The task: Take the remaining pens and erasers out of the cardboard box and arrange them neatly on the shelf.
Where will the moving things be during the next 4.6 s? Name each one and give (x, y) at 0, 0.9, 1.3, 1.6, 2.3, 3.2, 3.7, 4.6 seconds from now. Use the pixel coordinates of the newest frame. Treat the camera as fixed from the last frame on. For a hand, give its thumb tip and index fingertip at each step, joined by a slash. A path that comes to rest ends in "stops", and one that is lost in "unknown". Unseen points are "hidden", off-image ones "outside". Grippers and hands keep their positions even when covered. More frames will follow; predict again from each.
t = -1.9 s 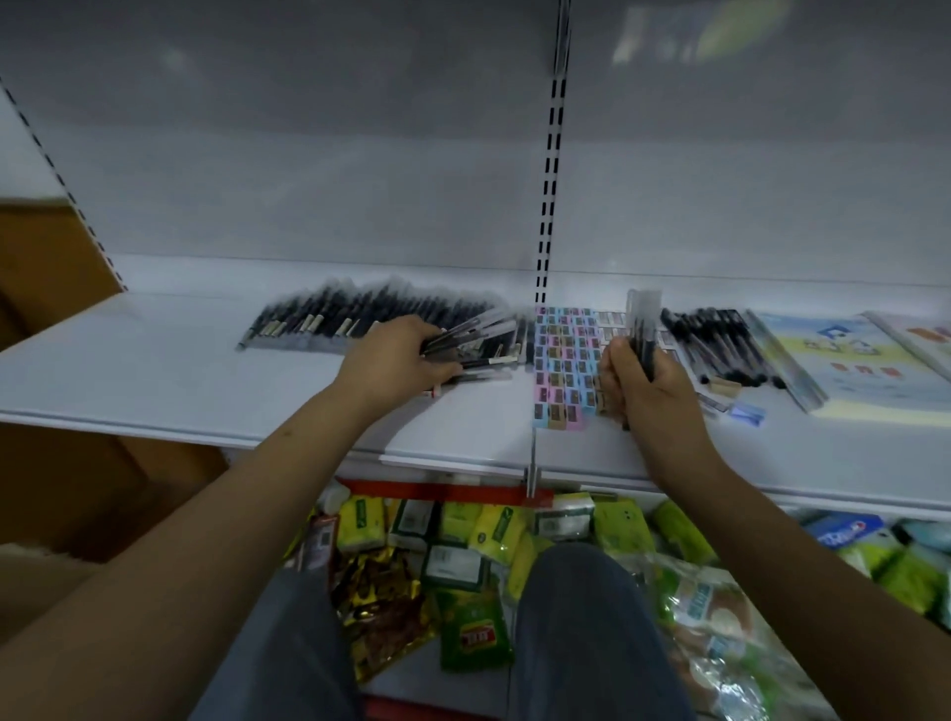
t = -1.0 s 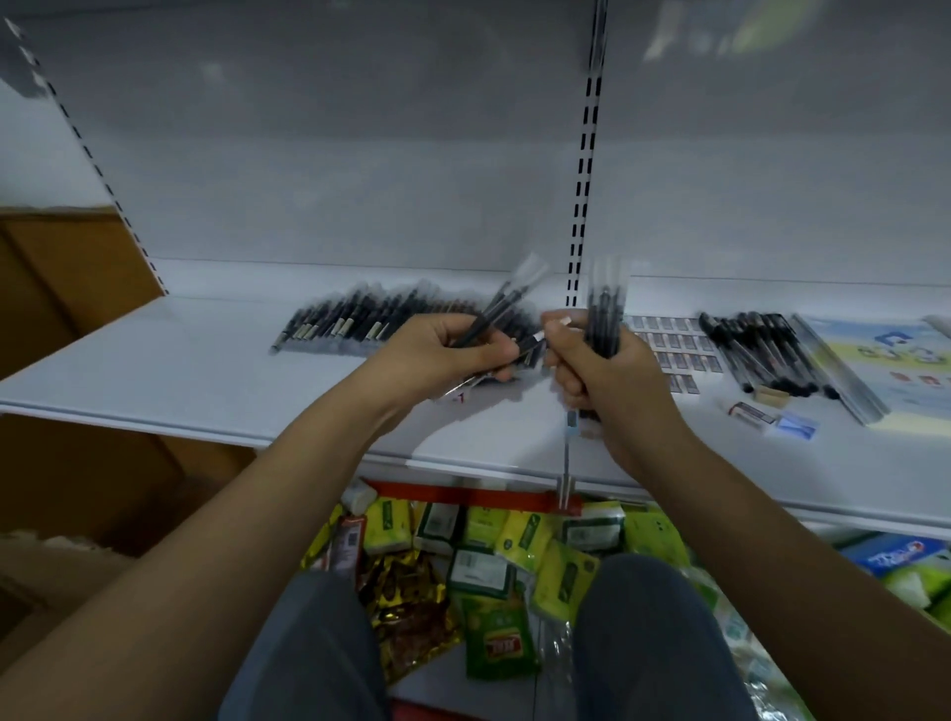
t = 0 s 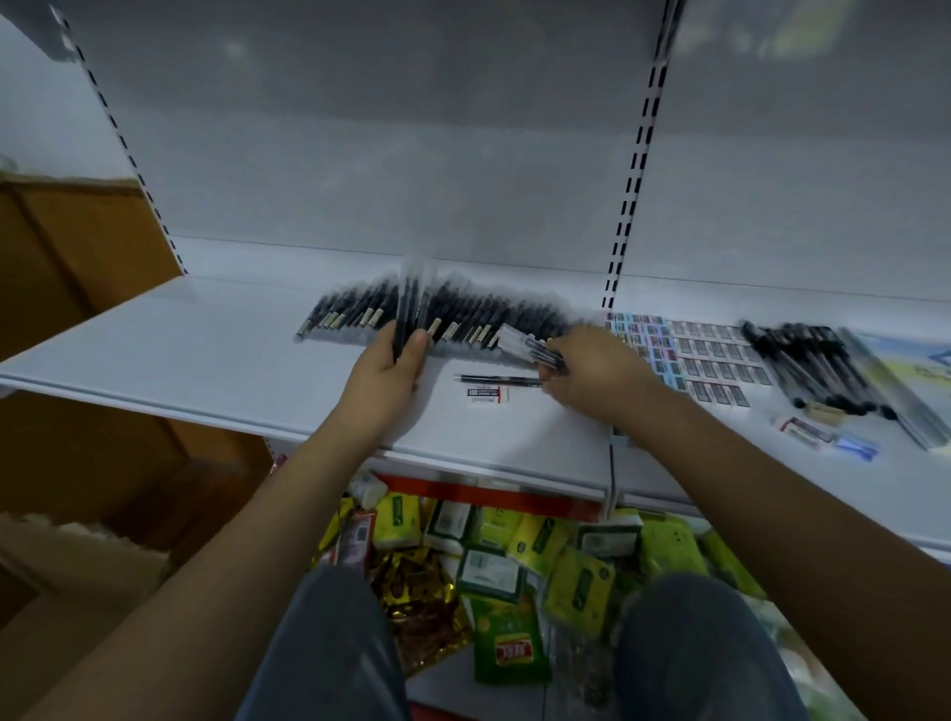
bunch of black pens with clear caps: (409, 309) (430, 323) (395, 290) (434, 277) hidden hidden hidden hidden
bunch of black pens with clear caps: (535, 351) (523, 339) (584, 290) hidden hidden hidden hidden hidden
white eraser in printed sleeve: (487, 394) (487, 394) (487, 394) (487, 394) (487, 394) (487, 394) (627, 362) (771, 421)
left hand: (422, 328)/(429, 354) (428, 354)/(433, 348) (391, 316)/(382, 315) (421, 312)/(408, 293) (587, 341)/(580, 301) (534, 315)/(535, 297) (643, 368)/(649, 356) (787, 434)/(780, 413)
right hand: (548, 373)/(556, 381) (505, 347)/(504, 368) (573, 316)/(581, 307) (562, 323)/(577, 314) (710, 364)/(713, 347) (714, 354)/(706, 342) (816, 397)/(797, 381) (851, 424)/(812, 403)

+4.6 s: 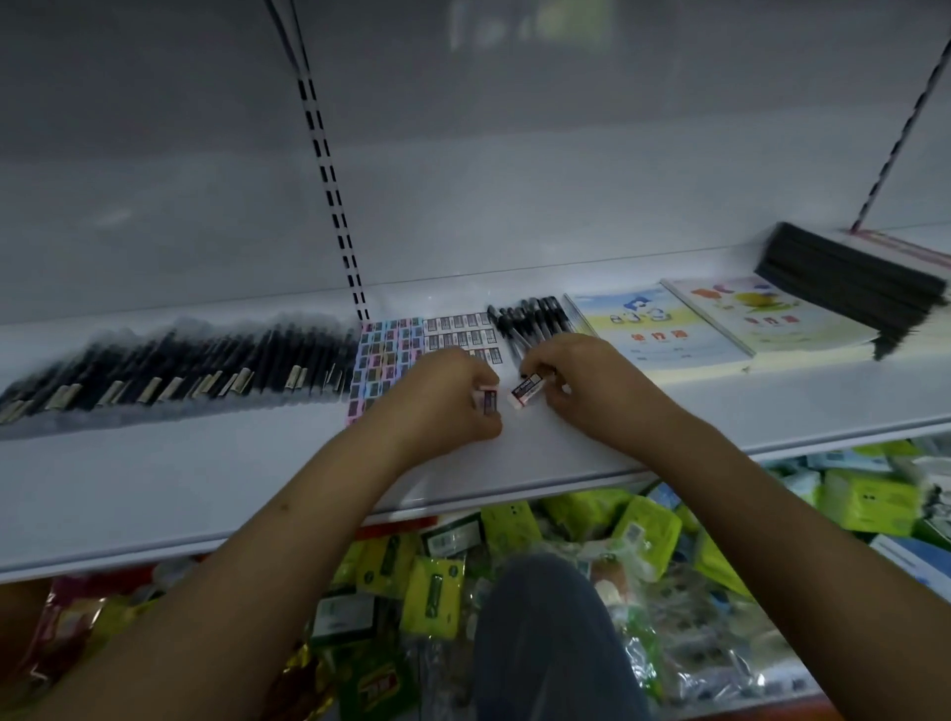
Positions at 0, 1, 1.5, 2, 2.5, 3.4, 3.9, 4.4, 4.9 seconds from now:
white eraser in printed sleeve: (487, 400) (469, 381) (484, 380) (484, 380) (484, 380) (484, 380) (484, 380) hidden hidden
white eraser in printed sleeve: (529, 387) (489, 381) (500, 377) stops
purple pencil sharpener: hidden hidden (583, 396) (471, 424) (460, 433) (460, 433) (437, 440) (413, 446) (407, 438)
tan pencil sharpener: (542, 377) (542, 377) (542, 377) (542, 377) (538, 386) (529, 403) hidden hidden hidden
left hand: (496, 410)/(495, 390) (482, 390)/(481, 369) (374, 365)/(389, 354) (320, 418)/(322, 408) (326, 419)/(330, 409) (322, 421)/(329, 412) (354, 420)/(365, 405) (373, 454)/(374, 430) (374, 459)/(376, 435)
right hand: (554, 383)/(524, 373) (497, 387)/(499, 376) (569, 408)/(573, 392) (469, 426)/(476, 420) (468, 406)/(488, 421) (530, 391)/(535, 404) (438, 431)/(446, 424) (403, 463)/(424, 443) (411, 453)/(417, 440)

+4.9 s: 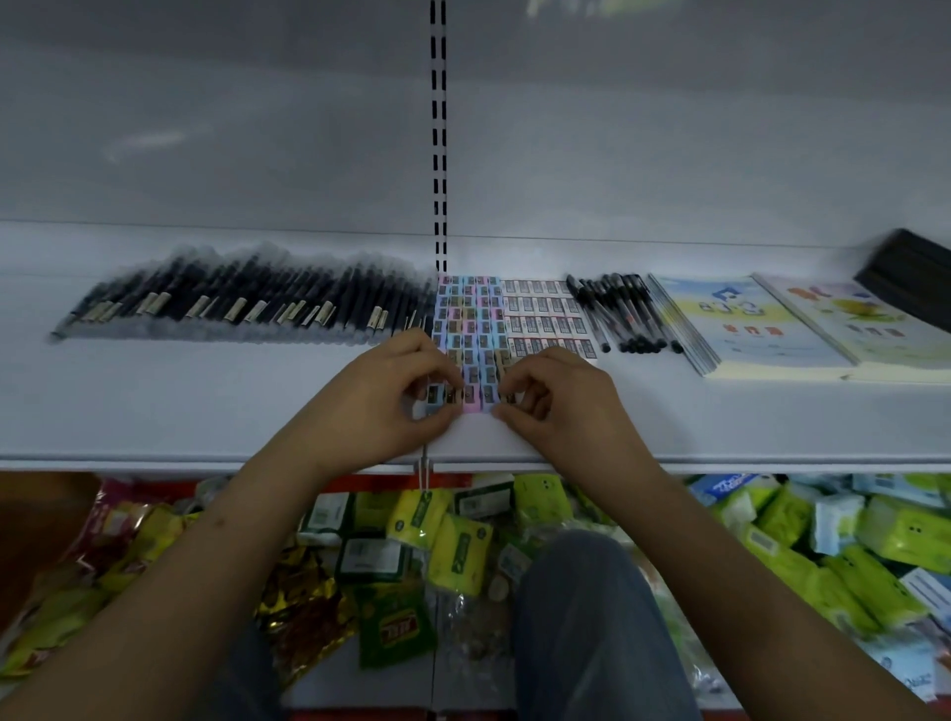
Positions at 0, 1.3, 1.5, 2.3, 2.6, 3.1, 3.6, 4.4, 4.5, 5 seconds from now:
left hand: (462, 408)/(465, 385) outside outside unknown
right hand: (495, 409)/(504, 396) outside outside outside outside outside outside outside outside outside

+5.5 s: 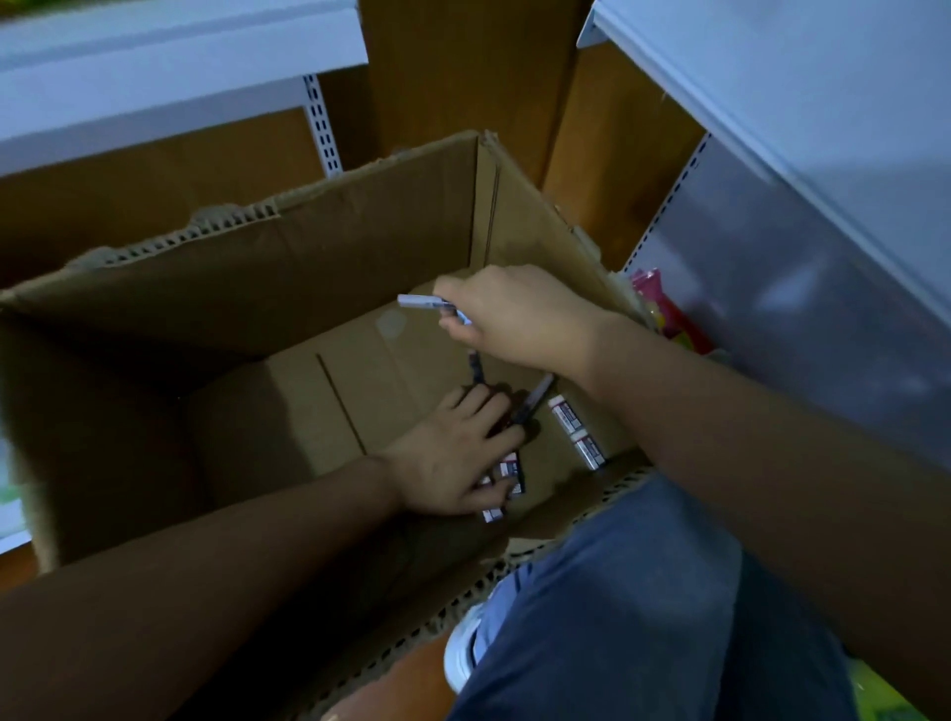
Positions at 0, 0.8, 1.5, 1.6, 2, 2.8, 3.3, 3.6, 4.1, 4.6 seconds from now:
black pen with clear cap: (431, 303) (437, 277) (446, 308) (444, 316) (418, 303) (407, 485) outside outside hidden hidden
black pen with clear cap: (530, 400) (555, 429) (539, 467) (522, 474) (479, 397) (305, 343) (712, 131) outside outside outside
black pen: (475, 367) (475, 367) (527, 430) (502, 433) hidden hidden hidden hidden hidden hidden
white eraser in printed sleeve: hidden hidden hidden hidden (442, 518) (444, 514) (916, 366) outside hidden hidden
white eraser in printed sleeve: (565, 415) (541, 429) (482, 435) (461, 443) (470, 454) (307, 394) (691, 242) outside outside outside
light blue pencil sharpener: (464, 317) (465, 291) (472, 319) (471, 327) (451, 314) (662, 315) outside hidden hidden hidden
left hand: (512, 474)/(514, 430) (545, 477)/(567, 433) (496, 502)/(532, 475) (486, 507)/(513, 485) (445, 462)/(472, 467) (302, 404)/(321, 409) (738, 291)/(779, 317) outside outside outside
right hand: (443, 312)/(455, 311) (444, 289)/(451, 290) (456, 316)/(460, 318) (454, 325)/(458, 325) (429, 311)/(438, 312) (423, 501)/(435, 502) outside/(937, 364) outside unknown

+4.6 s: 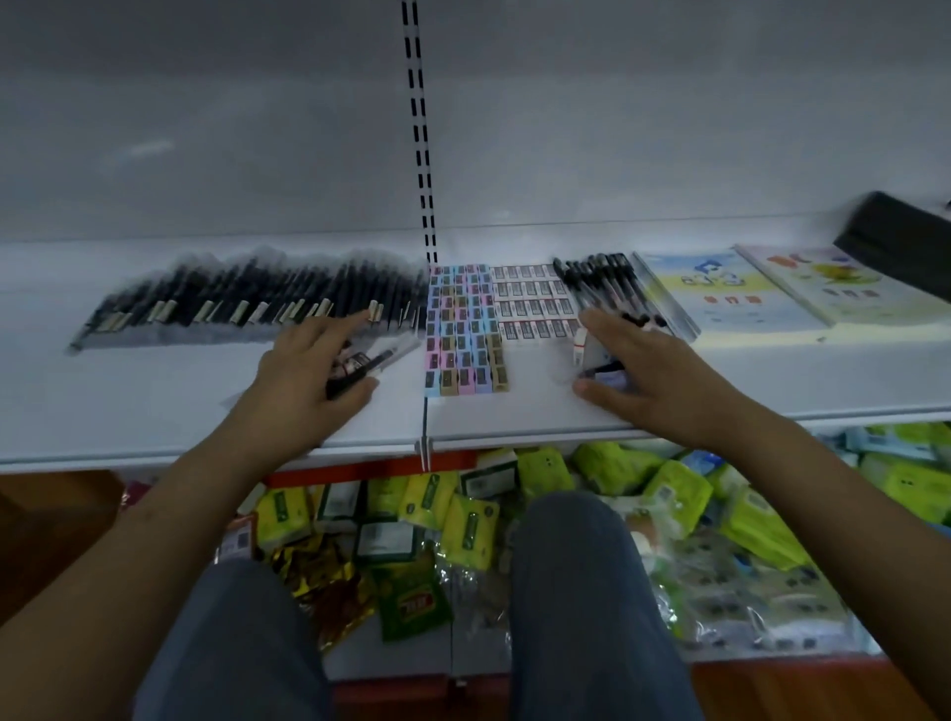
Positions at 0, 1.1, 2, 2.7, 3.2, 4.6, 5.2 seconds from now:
black pen with clear cap: (632, 323) (546, 265) (266, 254) (308, 259) hidden hidden hidden
black pen with clear cap: (366, 369) (266, 328) (177, 233) (179, 246) hidden hidden hidden
black pen: hidden (301, 366) (233, 269) hidden hidden hidden hidden
white eraser in printed sleeve: (580, 346) (555, 359) stops
white eraser in printed sleeve: (354, 361) (331, 354) (331, 354) (331, 354) (331, 354) (281, 389) (302, 400)
white eraser in printed sleeve: (337, 378) (337, 378) (337, 378) (337, 378) (337, 378) (334, 373) (313, 389)
left hand: (375, 379)/(367, 312) (230, 352)/(239, 345) (198, 262)/(203, 284) (173, 271)/(189, 282) (259, 302)/(268, 261) (289, 406)/(292, 374) (327, 418)/(316, 367)
right hand: (575, 380)/(578, 313) (576, 301)/(576, 296) (279, 290)/(278, 262) (301, 281)/(328, 306) (303, 264)/(324, 271) (337, 380)/(350, 368) (363, 367)/(365, 351)

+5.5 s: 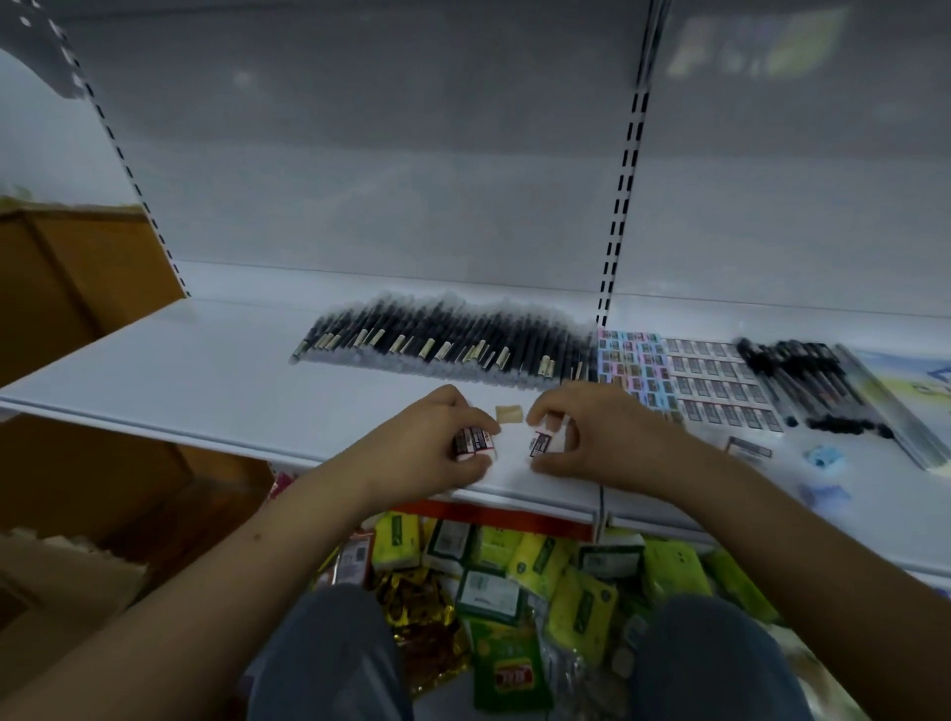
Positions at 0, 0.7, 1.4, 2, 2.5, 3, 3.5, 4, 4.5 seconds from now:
white eraser in printed sleeve: (749, 450) (749, 450) (749, 447) (855, 434) (792, 459) (781, 445) (818, 448) stops
white eraser in printed sleeve: (465, 443) (471, 455) (517, 444) (634, 449) (752, 454) (734, 438) (768, 442) stops
white eraser in printed sleeve: (481, 440) (489, 448) (525, 452) (648, 457) (773, 462) (751, 444) (786, 445) stops
white eraser in printed sleeve: (541, 443) (507, 441) (536, 458) (793, 446) (780, 446) (767, 446) (804, 446) stops
tan pencil sharpener: (510, 413) (510, 413) (510, 413) (510, 413) (510, 413) (510, 413) (512, 401) (596, 443) (679, 467)
purple pencil sharpener: (825, 497) (825, 497) (825, 497) (825, 497) (824, 492) (823, 487) (822, 483) (799, 467) (888, 500)
left hand: (494, 452)/(503, 416) (453, 455)/(513, 400) (543, 472)/(523, 414) (785, 446)/(731, 387) (738, 479)/(756, 445) (723, 454)/(727, 438) (546, 410)/(549, 399) (636, 467)/(646, 442) (820, 514)/(818, 503)
right hand: (530, 457)/(530, 426) (595, 406)/(584, 427) (750, 459)/(751, 446) (850, 439)/(853, 431) (757, 468)/(769, 452) (753, 456)/(749, 449) (793, 492)/(792, 481) (791, 471)/(787, 459) (880, 516)/(892, 504)

